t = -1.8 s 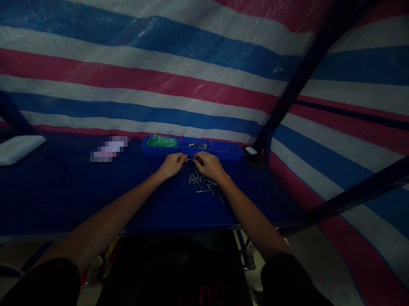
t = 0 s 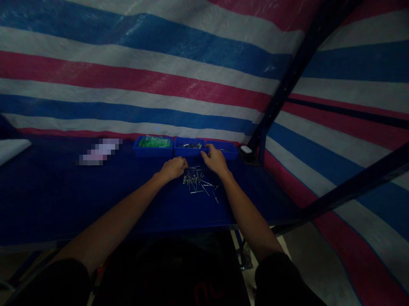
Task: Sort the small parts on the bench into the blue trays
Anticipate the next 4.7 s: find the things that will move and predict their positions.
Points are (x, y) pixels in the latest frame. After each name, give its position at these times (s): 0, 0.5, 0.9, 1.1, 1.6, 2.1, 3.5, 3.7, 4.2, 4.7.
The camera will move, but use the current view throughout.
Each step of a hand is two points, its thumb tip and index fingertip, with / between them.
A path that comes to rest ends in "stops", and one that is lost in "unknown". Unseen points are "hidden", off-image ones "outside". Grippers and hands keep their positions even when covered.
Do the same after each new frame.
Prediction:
thin metal pin: (191, 167) (189, 162) (184, 159) (185, 157) (219, 146) hidden hidden hidden hidden hidden
thin metal pin: hidden hidden hidden hidden hidden (192, 165) (192, 160) (188, 158) (221, 151) hidden
left hand: (186, 167)/(186, 169) (185, 162)/(184, 167) (183, 153)/(181, 162) (181, 151)/(181, 161) (192, 164)/(191, 166) (187, 164)/(188, 165) (188, 161)/(191, 166) (183, 154)/(188, 157) (185, 174)/(188, 173) (187, 175)/(188, 176)
right hand: (203, 153)/(206, 148) (192, 160)/(193, 160) (186, 163)/(189, 164) (190, 158)/(190, 160) (217, 147)/(217, 148) (196, 158)/(197, 161) (195, 159)/(196, 160) (193, 157)/(193, 161) (226, 142)/(229, 141) (192, 157)/(193, 159)

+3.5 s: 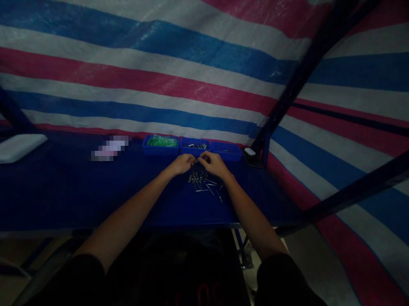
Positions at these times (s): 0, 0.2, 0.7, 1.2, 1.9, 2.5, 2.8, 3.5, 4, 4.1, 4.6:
thin metal pin: (197, 160) (193, 157) (225, 152) hidden hidden hidden hidden hidden hidden hidden hidden
thin metal pin: hidden hidden hidden hidden hidden hidden (190, 167) (195, 159) (195, 158) (210, 146) hidden
left hand: (193, 160)/(195, 165) (188, 154)/(192, 157) (189, 173)/(192, 172) (191, 174)/(192, 175) (188, 161)/(188, 166) (195, 167)/(190, 164) (189, 167)/(188, 168) (193, 158)/(194, 165) (192, 155)/(192, 164) (191, 156)/(191, 162) (189, 161)/(188, 159)
right hand: (199, 158)/(200, 159) (198, 156)/(197, 160) (230, 143)/(233, 143) (197, 157)/(197, 158) (193, 162)/(194, 162) (223, 142)/(220, 145) (235, 145)/(239, 145) (197, 161)/(197, 163) (200, 157)/(200, 161) (211, 148)/(210, 154) (216, 151)/(223, 144)

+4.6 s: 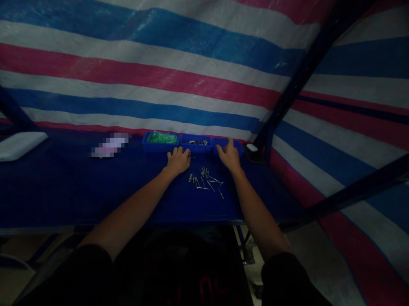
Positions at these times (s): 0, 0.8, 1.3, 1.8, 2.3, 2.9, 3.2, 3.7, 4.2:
short metal sleeve: hidden hidden hidden hidden hidden (191, 172) (186, 158) hidden hidden
left hand: (190, 158)/(189, 155) (197, 154)/(197, 162) (196, 153)/(193, 162) (195, 150)/(193, 160) (193, 151)/(193, 158) (190, 170)/(190, 171) (185, 154)/(187, 153) (195, 179)/(196, 173) (188, 166)/(188, 169)
right hand: (218, 146)/(225, 139) (201, 155)/(201, 157) (200, 154)/(198, 156) (198, 150)/(199, 156) (207, 148)/(205, 148) (202, 154)/(203, 150) (190, 161)/(188, 154) (200, 136)/(204, 133) (193, 158)/(193, 158)

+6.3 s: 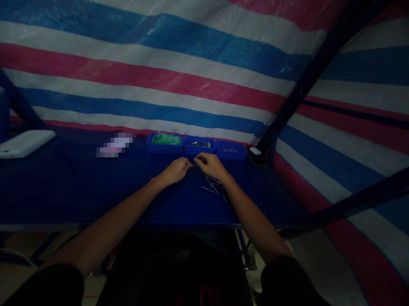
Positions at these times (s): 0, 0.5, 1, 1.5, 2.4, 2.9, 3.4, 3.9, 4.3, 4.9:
thin metal pin: (194, 166) (220, 142) hidden hidden hidden hidden hidden hidden hidden hidden
thin metal pin: hidden hidden (202, 171) (193, 159) hidden hidden hidden hidden hidden hidden
thin metal pin: hidden hidden hidden hidden hidden hidden (196, 158) (196, 157) (223, 144) hidden
left hand: (190, 165)/(190, 169) (199, 177)/(199, 175) (199, 170)/(197, 174) (190, 156)/(190, 165) (192, 157)/(195, 157) (202, 175)/(203, 173) (194, 159)/(195, 159) (192, 154)/(191, 152) (201, 166)/(205, 162) (200, 169)/(199, 170)
right hand: (196, 159)/(197, 159) (219, 142)/(217, 146) (210, 149)/(209, 152) (199, 157)/(199, 159) (197, 160)/(198, 160) (229, 145)/(234, 142) (199, 161)/(198, 158) (201, 160)/(200, 161) (222, 146)/(222, 148) (207, 153)/(208, 154)

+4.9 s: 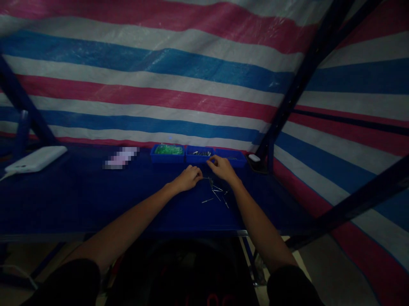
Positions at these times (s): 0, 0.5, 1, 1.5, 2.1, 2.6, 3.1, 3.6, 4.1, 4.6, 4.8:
thin metal pin: (205, 178) (198, 167) hidden hidden hidden hidden hidden hidden hidden hidden hidden
thin metal pin: hidden hidden hidden (206, 180) (218, 150) hidden hidden hidden hidden hidden hidden
thin metal pin: hidden hidden hidden hidden hidden hidden (203, 181) (202, 177) (200, 171) (204, 159) hidden
left hand: (202, 177)/(201, 178) (196, 167)/(197, 170) (201, 173)/(207, 170) (200, 176)/(200, 178) (201, 176)/(207, 171) (205, 184)/(206, 184) (200, 179)/(201, 180) (199, 177)/(199, 179) (198, 174)/(198, 174) (199, 167)/(197, 174) (205, 184)/(203, 181)
right hand: (208, 161)/(209, 162) (203, 169)/(201, 168) (220, 153)/(222, 156) (213, 160)/(213, 161) (218, 153)/(219, 153) (216, 158)/(217, 158) (204, 167)/(204, 167) (206, 181)/(203, 179) (203, 174)/(201, 176) (205, 160)/(206, 162) (230, 151)/(236, 151)

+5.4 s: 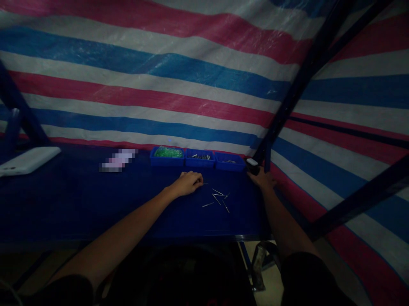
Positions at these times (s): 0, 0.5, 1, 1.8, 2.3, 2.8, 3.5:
thin metal pin: (205, 184) (206, 177) (202, 168) (203, 166) (202, 161) (224, 150) hidden
thin metal pin: (218, 191) (218, 191) (218, 191) (218, 191) (218, 191) (218, 191) (204, 182)
left hand: (202, 184)/(202, 184) (203, 182)/(205, 180) (197, 175)/(200, 174) (197, 177)/(199, 177) (199, 171)/(194, 179) (210, 184)/(207, 186) (202, 184)/(202, 185)
right hand: (249, 172)/(260, 168) (251, 172)/(259, 169) (251, 166)/(260, 164) (251, 170)/(261, 169) (207, 174)/(208, 172) (225, 160)/(225, 160) (209, 180)/(208, 178)

